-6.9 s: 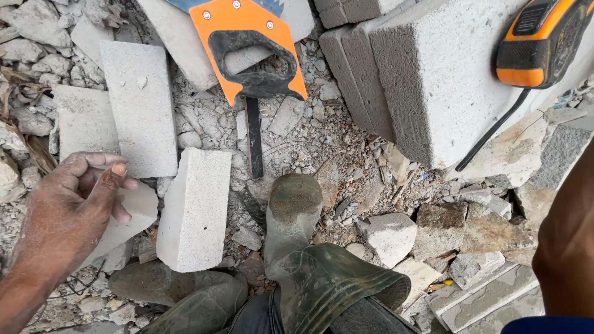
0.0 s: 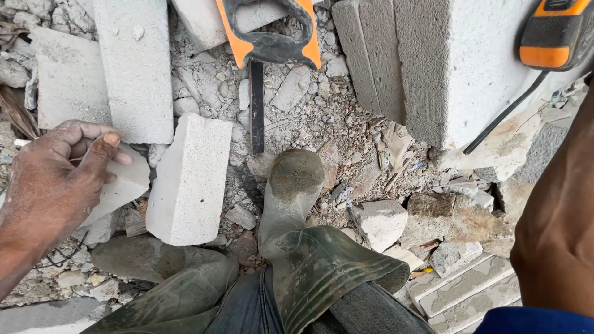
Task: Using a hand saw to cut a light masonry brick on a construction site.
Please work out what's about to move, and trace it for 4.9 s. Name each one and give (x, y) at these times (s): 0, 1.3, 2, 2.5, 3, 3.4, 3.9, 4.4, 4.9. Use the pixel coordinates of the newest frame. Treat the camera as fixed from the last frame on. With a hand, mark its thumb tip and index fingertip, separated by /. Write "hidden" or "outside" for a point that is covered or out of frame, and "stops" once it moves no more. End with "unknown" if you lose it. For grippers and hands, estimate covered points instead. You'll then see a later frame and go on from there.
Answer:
broken light masonry brick: hidden hidden hidden (453, 209) (311, 192) (232, 213) (132, 219) (163, 203) (213, 190)
left hand: (112, 140)/(114, 144) (112, 150)/(111, 151) (115, 145)/(116, 148) (250, 221)/(246, 161) outside/(219, 201) (14, 231)/(72, 143) outside/(21, 122) outside/(45, 113) outside/(84, 123)

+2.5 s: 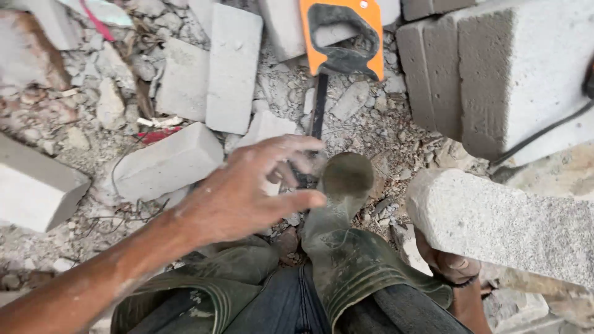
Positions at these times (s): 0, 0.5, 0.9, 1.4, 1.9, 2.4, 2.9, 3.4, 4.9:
broken light masonry brick: (506, 225) (365, 169) (293, 187) (218, 180) (242, 171) (275, 174) (225, 196) (153, 181) (198, 95)
hand saw with orange handle: (342, 32) (342, 32) (342, 32) (342, 32) (342, 32) (342, 32) (342, 32) (342, 32) (311, 54)
left hand: (310, 191)/(309, 146) (287, 281)/(294, 160) (167, 157)/(199, 111) (152, 142)/(170, 95) (147, 115)/(179, 94) (146, 125)/(197, 106) (135, 130)/(181, 104) (91, 102)/(146, 105) (189, 150)/(133, 84)
right hand: (464, 249)/(451, 199) (349, 204)/(320, 138) (273, 170)/(275, 116) (279, 210)/(260, 139) (283, 224)/(267, 128) (325, 200)/(295, 146) (288, 233)/(257, 164) (213, 214)/(206, 134) (372, 133)/(368, 112)

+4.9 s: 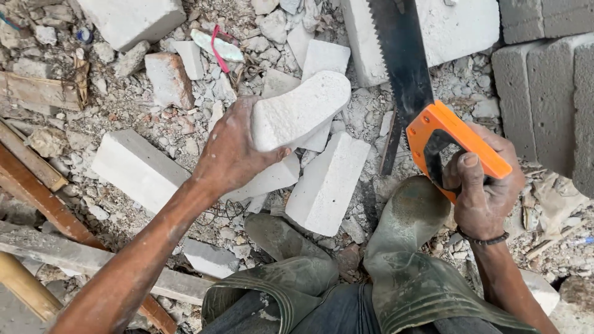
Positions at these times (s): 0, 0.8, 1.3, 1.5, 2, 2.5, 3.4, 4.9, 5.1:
broken light masonry brick: (299, 111) (385, 19) (391, 20) (399, 22) (399, 25) (415, 22) (402, 21) (333, 22) (325, 29)
hand saw with orange handle: (410, 79) (346, 58) (354, 59) (363, 61) (368, 26) (407, 44) (400, 59) outside (403, 27)
left hand: (286, 157)/(251, 100) (358, 95)/(330, 47) (368, 92)/(341, 49) (365, 93)/(331, 36) (369, 89)/(333, 23) (382, 82)/(346, 13) (381, 79)/(350, 9) (313, 84)/(298, 18) (308, 85)/(292, 16)
right hand: (470, 160)/(467, 137) (416, 177)/(430, 152) (424, 198)/(427, 168) (430, 204)/(441, 178) (390, 143)/(408, 100) (433, 152)/(454, 116) (441, 159)/(460, 129) (504, 62)/(469, 103) (471, 98)/(450, 133)

